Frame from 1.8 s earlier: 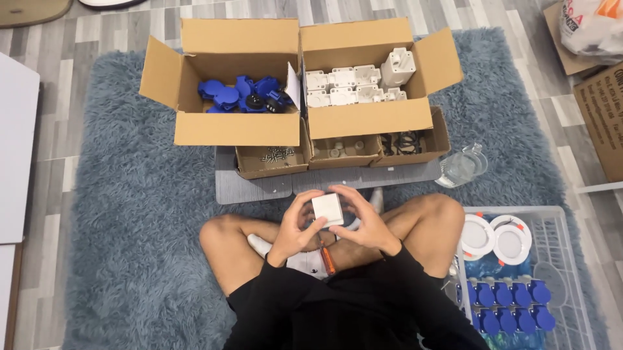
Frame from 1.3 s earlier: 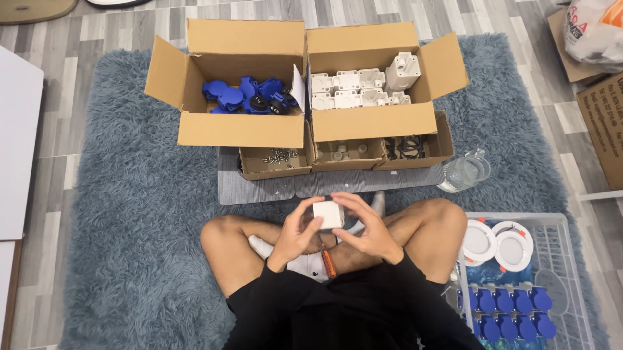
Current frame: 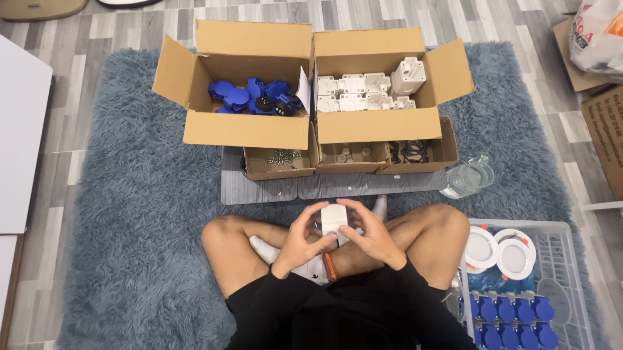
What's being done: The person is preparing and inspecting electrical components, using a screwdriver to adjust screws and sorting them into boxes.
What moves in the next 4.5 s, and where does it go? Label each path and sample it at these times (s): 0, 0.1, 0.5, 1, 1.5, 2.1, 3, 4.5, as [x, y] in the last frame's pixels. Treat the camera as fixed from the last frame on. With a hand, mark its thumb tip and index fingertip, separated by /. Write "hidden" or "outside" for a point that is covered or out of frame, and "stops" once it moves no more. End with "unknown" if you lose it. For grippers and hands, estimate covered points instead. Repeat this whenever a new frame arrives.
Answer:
white plastic socket housing: [334, 220] [333, 219] [334, 222] [334, 218] [335, 219] [335, 221] [337, 216] [386, 99]
left hand: [337, 239]/[328, 204] [331, 234]/[324, 201] [328, 228]/[325, 201] [336, 234]/[329, 201] [340, 239]/[330, 203] [327, 223]/[327, 199] [339, 240]/[329, 202] [334, 237]/[324, 211]
right hand: [339, 228]/[338, 201] [337, 233]/[337, 202] [338, 229]/[337, 204] [341, 225]/[340, 202] [338, 229]/[338, 202] [338, 232]/[340, 200] [343, 226]/[343, 196] [387, 115]/[395, 86]

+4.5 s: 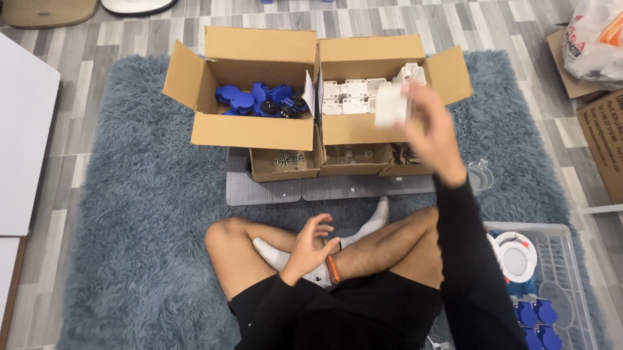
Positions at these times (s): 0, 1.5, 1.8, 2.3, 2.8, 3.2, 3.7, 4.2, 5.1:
white plastic socket housing: [391, 105] [418, 100] stops
white socket with blue lid: [478, 339] [478, 339] [478, 339] [478, 339] [478, 339] [478, 339] [478, 341] [481, 337] [508, 308]
left hand: [339, 240]/[329, 214] [332, 252]/[329, 240] [333, 253]/[330, 242] [334, 255]/[330, 245] stops
right hand: [393, 120]/[401, 92] [520, 200]/[532, 192] [561, 309]/[583, 317] [537, 328]/[560, 332] [507, 336]/[537, 331] [478, 331]/[509, 332] [469, 342]/[491, 338] [468, 338]/[485, 337] [517, 304]/[533, 295]

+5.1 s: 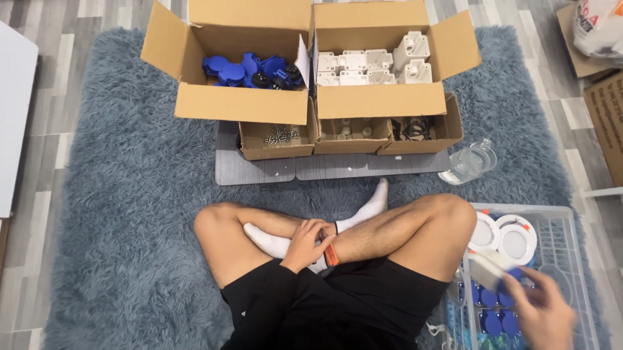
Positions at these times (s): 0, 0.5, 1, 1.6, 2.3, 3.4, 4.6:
white socket with blue lid: [497, 273] [321, 228] [305, 180] [320, 170] stops
left hand: [332, 238]/[329, 227] [326, 239]/[316, 212] [311, 193]/[297, 170] [323, 180]/[321, 159] [317, 169]/[312, 163] [312, 171]/[317, 162] [328, 160]/[325, 156]
right hand: [510, 282]/[526, 273] [334, 227]/[331, 213] [334, 190]/[336, 169] [351, 181]/[353, 165] [318, 181]/[324, 158] stops

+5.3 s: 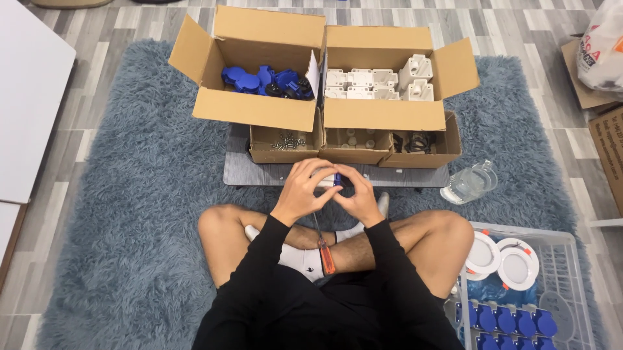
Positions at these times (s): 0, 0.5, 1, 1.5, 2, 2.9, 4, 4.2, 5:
orange-handled screwdriver: [322, 245] [322, 245] [341, 226] [404, 211] [401, 203] [399, 196] stops
right hand: [327, 189]/[334, 169] [312, 276]/[314, 250] [351, 240]/[345, 234] [447, 218]/[440, 212] [443, 209]/[437, 204] [432, 193]/[423, 192] [419, 196]/[414, 190] [412, 204]/[417, 191] [417, 195]/[416, 188]

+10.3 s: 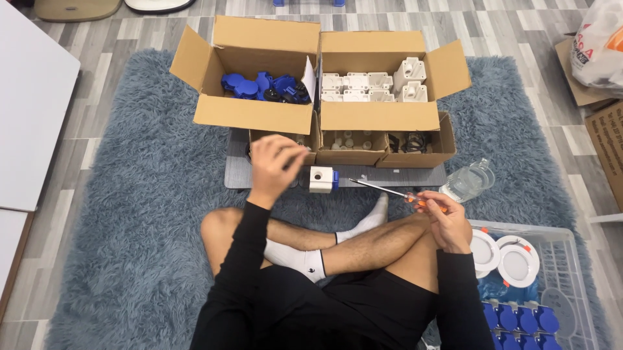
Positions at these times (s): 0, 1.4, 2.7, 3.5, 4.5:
orange-handled screwdriver: [406, 196] [399, 198] [396, 196] stops
left hand: [303, 150]/[304, 149] [341, 193]/[335, 184] [339, 187]/[333, 183] [337, 184]/[333, 183] [335, 181]/[334, 181]
right hand: [430, 200]/[425, 194] [430, 196]/[427, 193] [426, 193]/[421, 190] [416, 198]/[409, 192] [416, 194]/[407, 189]

